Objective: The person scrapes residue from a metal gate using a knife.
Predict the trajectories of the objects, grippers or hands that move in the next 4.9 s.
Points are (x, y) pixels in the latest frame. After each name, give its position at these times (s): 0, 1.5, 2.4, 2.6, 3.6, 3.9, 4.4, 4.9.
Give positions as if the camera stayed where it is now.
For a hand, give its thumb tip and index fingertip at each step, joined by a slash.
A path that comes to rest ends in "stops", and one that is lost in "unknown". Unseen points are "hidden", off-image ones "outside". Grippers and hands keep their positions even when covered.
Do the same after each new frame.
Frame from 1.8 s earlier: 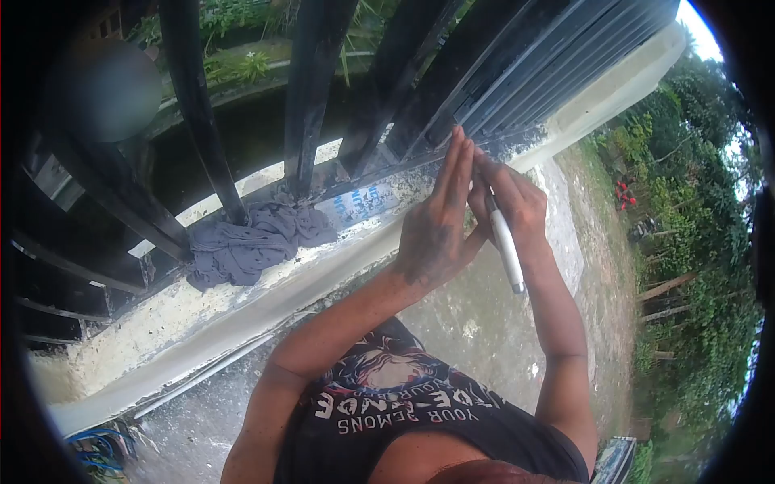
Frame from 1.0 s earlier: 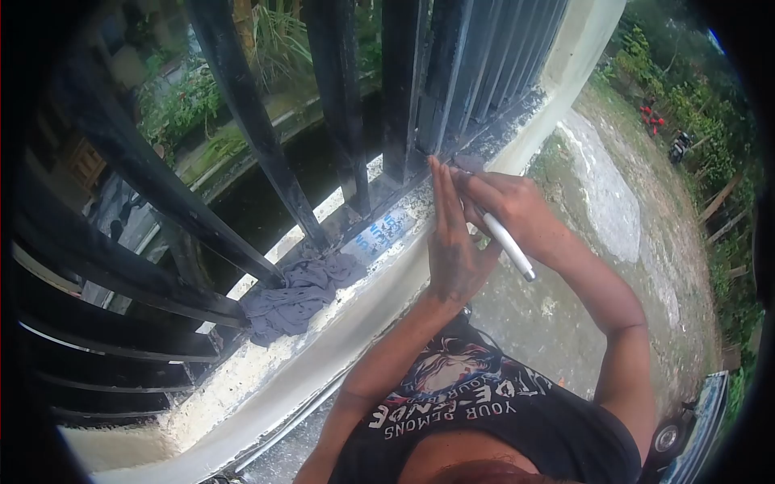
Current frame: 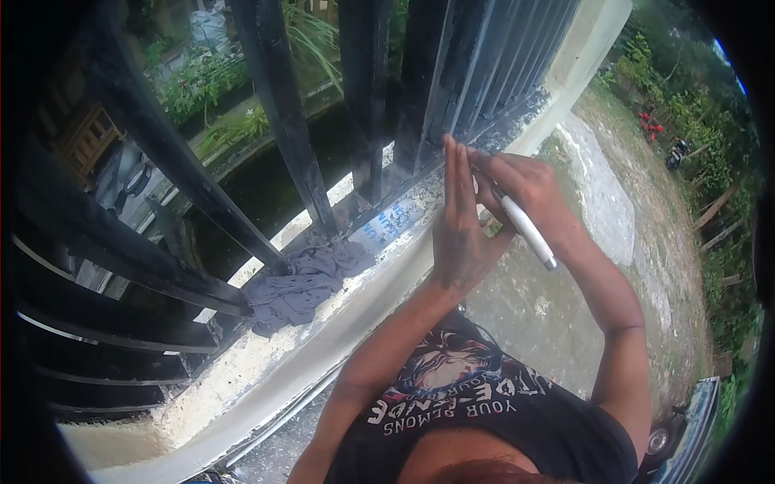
white-handled kitchen knife: (503, 197) (498, 196) (498, 198) (491, 197) (496, 191) (494, 188) (490, 175) (491, 180)
right hand: (481, 191)/(476, 160) (478, 196)/(477, 163) (477, 198)/(472, 158) (475, 197)/(470, 165) (478, 194)/(473, 163) (475, 187)/(472, 159) stops

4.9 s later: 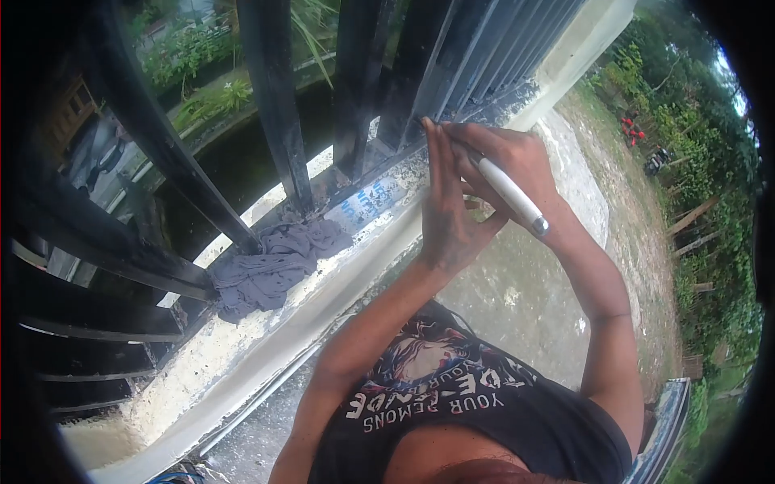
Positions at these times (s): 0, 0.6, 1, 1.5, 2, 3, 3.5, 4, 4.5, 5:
white-handled kitchen knife: (481, 163) (477, 161) (487, 159) (489, 163) (486, 181) (531, 181) (510, 185) (516, 171) (516, 163) (524, 148)
left hand: (514, 207)/(434, 129) (514, 207)/(434, 127) (514, 210)/(444, 133) (509, 209)/(440, 130) (497, 220)/(446, 148) (497, 158)/(494, 143) (499, 140)/(506, 148) (494, 117)/(515, 136) (476, 99)/(488, 104) (479, 85)/(501, 88)
right hand: (461, 163)/(456, 140) (452, 159)/(450, 130) (457, 153)/(452, 132) (455, 148)/(448, 126) (462, 176)/(457, 144) (514, 179)/(521, 149) (500, 193)/(515, 154) (536, 194)/(499, 153) (503, 214)/(519, 144) (521, 153)/(522, 143)

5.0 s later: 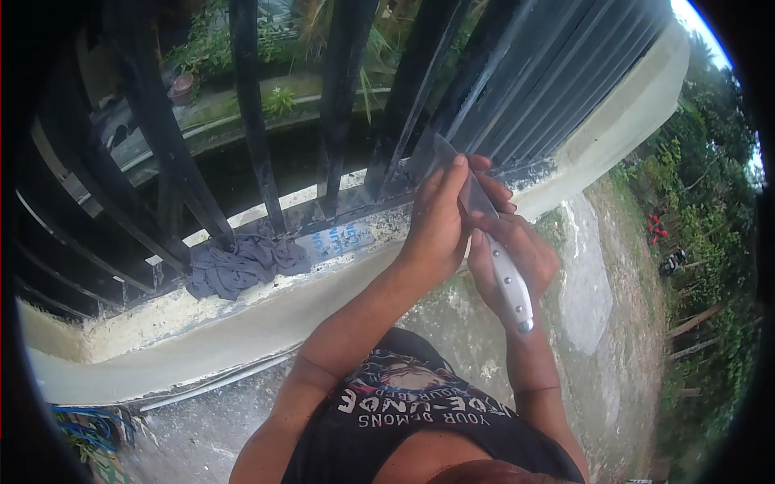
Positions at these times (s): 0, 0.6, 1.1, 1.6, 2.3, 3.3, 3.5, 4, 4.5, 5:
white-handled kitchen knife: (486, 225) (490, 225) (487, 239) (502, 211) (517, 196) (505, 206) (492, 223) (492, 219) (502, 214) (490, 210)
left hand: (457, 155)/(483, 162) (463, 156)/(491, 161) (454, 165)/(481, 170) (466, 137)/(490, 146) (474, 134)/(506, 144) (464, 138)/(493, 158) (456, 159)/(483, 175) (451, 159)/(479, 173) (461, 147)/(489, 164) (448, 151)/(476, 162)
right hand: (478, 230)/(479, 220) (480, 232)/(481, 225) (478, 239)/(478, 231) (493, 215)/(495, 208) (517, 206)/(509, 198) (493, 208)/(490, 205) (483, 230)/(482, 226) (476, 224)/(476, 222) (491, 216)/(487, 211) (478, 212)/(475, 209)

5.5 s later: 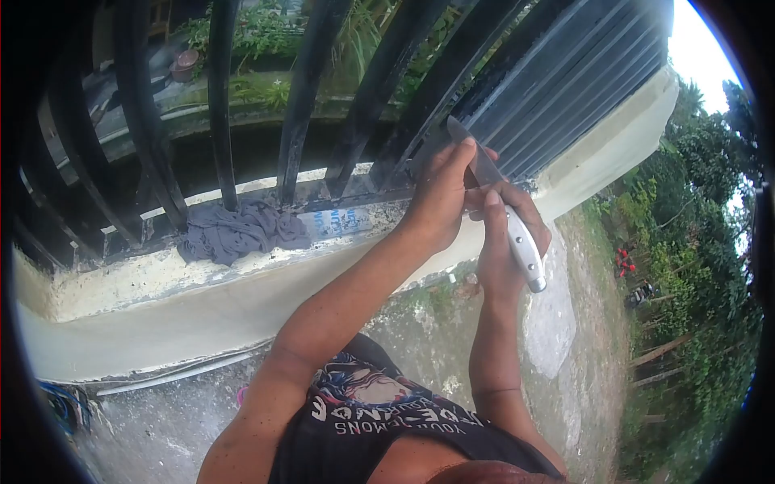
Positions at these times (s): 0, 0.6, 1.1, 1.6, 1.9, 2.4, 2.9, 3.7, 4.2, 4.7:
white-handled kitchen knife: (498, 195) (480, 202) (487, 193) (494, 190) (500, 189) (478, 199) (496, 186) (468, 211) (489, 196) (464, 211)
left hand: (465, 138)/(486, 157) (454, 146)/(476, 162) (452, 137)/(472, 154) (465, 133)/(486, 151) (471, 130)/(492, 150) (454, 143)/(474, 160) (471, 128)/(490, 149) (447, 154)/(466, 173) (467, 136)/(482, 157) (444, 150)/(463, 172)
right hand: (490, 195)/(487, 191) (470, 202)/(468, 201) (477, 189)/(474, 186) (484, 188)/(480, 182) (489, 187)/(483, 185) (469, 195)/(467, 192) (487, 183)/(485, 179) (461, 211)/(461, 207) (478, 193)/(477, 190) (452, 208)/(455, 201)

